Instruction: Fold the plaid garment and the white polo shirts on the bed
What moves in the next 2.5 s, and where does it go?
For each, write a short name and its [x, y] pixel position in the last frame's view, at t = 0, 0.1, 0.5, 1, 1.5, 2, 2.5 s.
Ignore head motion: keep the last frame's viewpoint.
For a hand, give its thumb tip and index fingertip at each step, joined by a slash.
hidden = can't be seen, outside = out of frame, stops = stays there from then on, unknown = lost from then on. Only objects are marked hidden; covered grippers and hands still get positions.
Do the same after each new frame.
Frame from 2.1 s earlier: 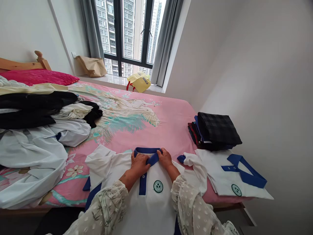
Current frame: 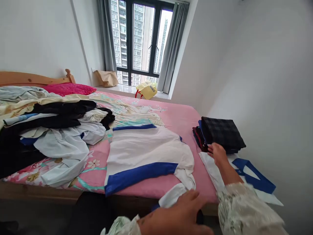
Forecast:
white long-sleeved polo shirt with blue trim: [146, 151] [146, 151] [150, 151] [145, 156] [145, 159] [145, 159] [145, 164]
left hand: outside/[206, 197] [179, 229]/[182, 209] [110, 201]/[107, 200] [107, 191]/[105, 198] [106, 199]/[102, 201] [106, 204]/[98, 208] [106, 221]/[102, 215]
right hand: [214, 149]/[213, 152] [218, 166]/[217, 169] [190, 201]/[192, 204] [211, 200]/[212, 197] [192, 206]/[191, 202] [182, 184]/[179, 181] [186, 191]/[182, 190]

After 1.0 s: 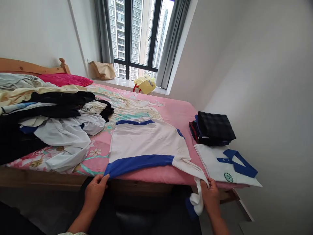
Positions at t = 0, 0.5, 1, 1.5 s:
white long-sleeved polo shirt with blue trim: [146, 144] [145, 147] [145, 147] [146, 151]
left hand: [110, 175]/[108, 181] [109, 182]/[106, 184] [110, 185]/[102, 189] [110, 199]/[106, 196]
right hand: [203, 181]/[203, 180] [186, 187]/[185, 184] [178, 170]/[175, 168] [181, 176]/[177, 175]

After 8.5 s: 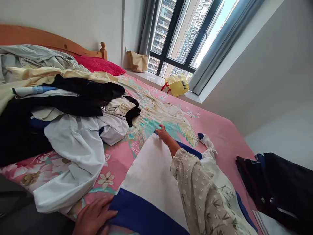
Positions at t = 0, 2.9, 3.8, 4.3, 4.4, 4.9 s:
white long-sleeved polo shirt with blue trim: [165, 189] [184, 189] [181, 182] [178, 179] stops
left hand: [103, 221]/[115, 211] [138, 178]/[137, 168] [157, 133]/[161, 130] [157, 132]/[156, 130] [157, 132]/[155, 129] [154, 132]/[153, 128]
right hand: [157, 128]/[159, 125] [244, 193]/[235, 184] [230, 178]/[228, 177] [208, 150]/[206, 147] [207, 148]/[206, 146] [206, 148]/[205, 142]

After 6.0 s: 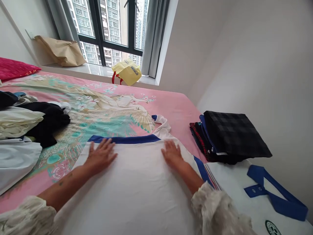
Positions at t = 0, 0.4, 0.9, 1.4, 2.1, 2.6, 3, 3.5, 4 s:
white long-sleeved polo shirt with blue trim: [134, 188] [134, 188] [134, 188] [134, 188] [134, 188] [134, 188] [134, 188] [133, 181] [133, 191]
left hand: [116, 156]/[117, 145] [120, 172]/[122, 156] [122, 171]/[123, 155] [123, 189]/[122, 169] outside/[90, 203] outside/[121, 230] outside outside outside
right hand: [161, 152]/[163, 143] [182, 164]/[182, 155] [181, 165]/[184, 155] [178, 173]/[179, 162] [163, 213]/[164, 190] outside/[156, 213] outside/[171, 222] outside outside

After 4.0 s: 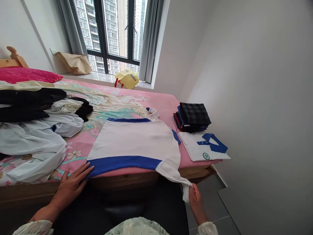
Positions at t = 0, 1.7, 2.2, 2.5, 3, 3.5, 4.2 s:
white long-sleeved polo shirt with blue trim: [134, 140] [135, 134] [135, 136] [134, 135] [135, 134] [129, 132] [129, 130]
right hand: [189, 184]/[185, 186] [174, 147]/[175, 144] [176, 150]/[176, 151] [176, 149]/[176, 152] [175, 151]/[174, 151] [176, 153]/[174, 150] [177, 147]/[177, 150]

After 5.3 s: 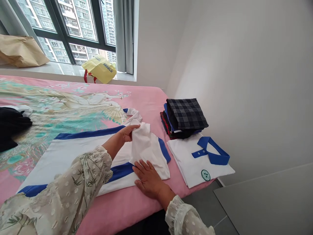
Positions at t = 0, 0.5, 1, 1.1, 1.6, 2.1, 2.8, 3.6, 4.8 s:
white long-sleeved polo shirt with blue trim: [95, 145] [107, 161] [105, 159] [105, 160] [101, 161] [96, 165] [101, 162] stops
left hand: [141, 126]/[142, 126] [137, 105]/[140, 104] [47, 191]/[58, 180] [45, 192]/[55, 184] [62, 194]/[68, 183] [63, 180]/[64, 185] [58, 187]/[56, 187] [50, 209]/[66, 197] [52, 179]/[58, 177]
right hand: [135, 182]/[133, 168] [134, 183]/[132, 168] [133, 184]/[132, 172] [133, 185]/[133, 173] [134, 186]/[134, 175] [134, 186]/[134, 174] [134, 186]/[133, 174] [142, 180]/[140, 175] [155, 172]/[152, 170]

